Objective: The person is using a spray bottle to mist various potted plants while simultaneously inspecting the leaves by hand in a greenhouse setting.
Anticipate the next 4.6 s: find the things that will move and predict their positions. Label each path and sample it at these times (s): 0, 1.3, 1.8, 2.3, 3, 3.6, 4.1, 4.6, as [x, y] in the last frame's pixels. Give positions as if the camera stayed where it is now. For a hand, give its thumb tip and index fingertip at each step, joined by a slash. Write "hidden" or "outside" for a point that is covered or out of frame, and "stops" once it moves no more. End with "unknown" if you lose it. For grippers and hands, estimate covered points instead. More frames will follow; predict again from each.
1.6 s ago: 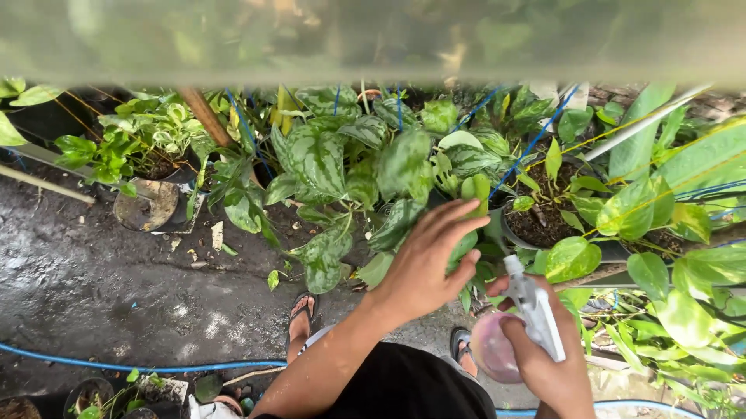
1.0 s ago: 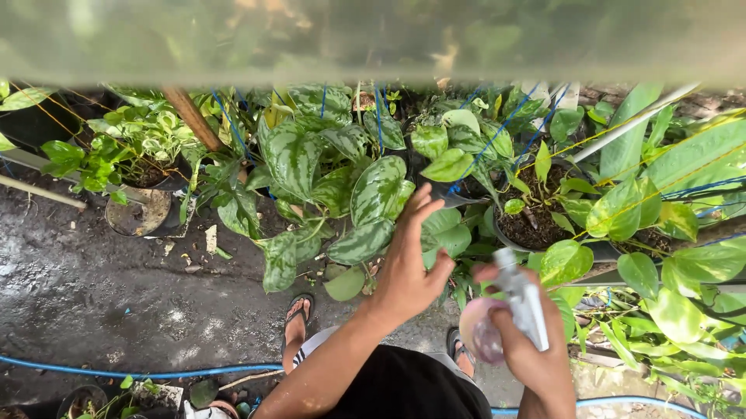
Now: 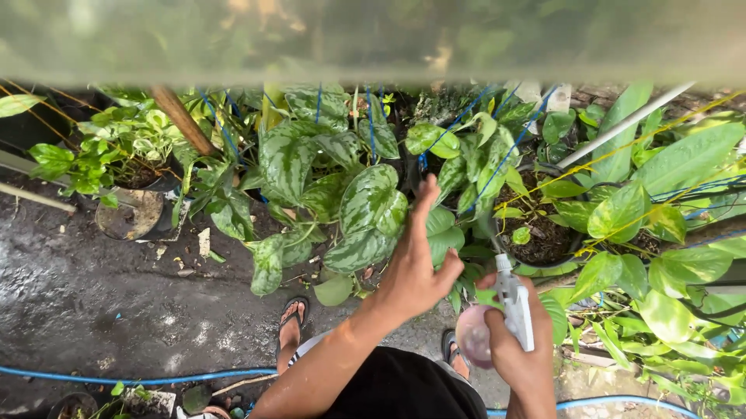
pink spray bottle with white trigger head: [497, 321] [553, 379] [602, 401] [644, 403] [643, 383] [582, 403] [632, 387] [635, 391]
left hand: [452, 248]/[434, 188] [492, 288]/[498, 260] [584, 303]/[575, 257] [585, 312]/[554, 263] [571, 313]/[555, 264] [561, 296]/[547, 250] [562, 292]/[550, 248] [546, 279]/[546, 251]
right hand: [493, 311]/[486, 283] [549, 370]/[538, 338] [601, 388]/[616, 369] [631, 391]/[652, 365] [631, 370]/[619, 335] [555, 387]/[551, 359] [637, 371]/[652, 377] [652, 367]/[657, 372]

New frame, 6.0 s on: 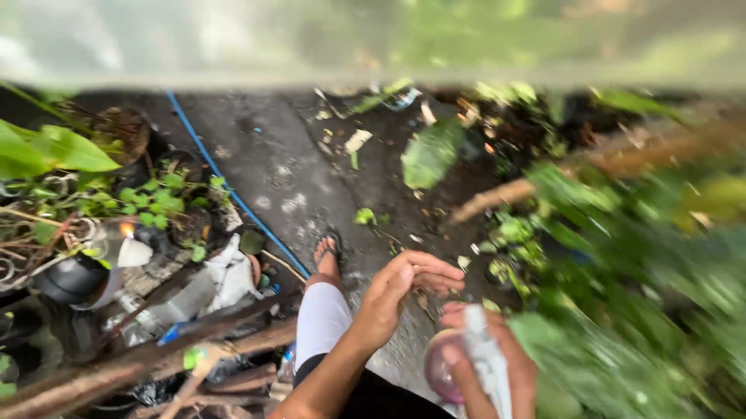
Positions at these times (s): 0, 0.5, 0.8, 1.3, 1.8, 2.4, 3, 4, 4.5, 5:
pink spray bottle with white trigger head: [469, 363] [344, 90] [294, 12] outside outside outside outside outside outside outside
left hand: [409, 267]/[444, 271] [280, 3]/[301, 4] outside outside outside outside outside outside outside outside
right hand: [448, 348]/[450, 321] [336, 68]/[353, 62] outside outside outside outside outside outside outside outside

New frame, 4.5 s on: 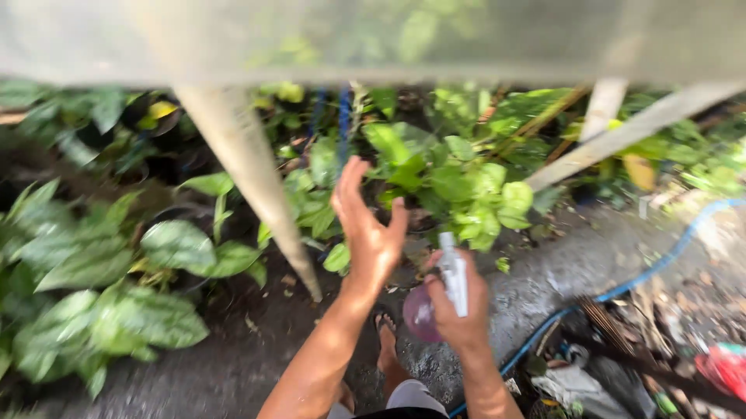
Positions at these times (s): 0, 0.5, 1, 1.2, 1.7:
pink spray bottle with white trigger head: [438, 298] [439, 292] [449, 287] [452, 292] [483, 287]
left hand: [397, 200]/[372, 167] [396, 200]/[394, 189] [413, 187]/[399, 164] [408, 189]/[401, 187] [435, 253]/[414, 207]
right hand: [430, 275]/[433, 259] [431, 268]/[429, 257] [435, 270]/[440, 244] [443, 268]/[440, 262] [471, 267]/[477, 250]

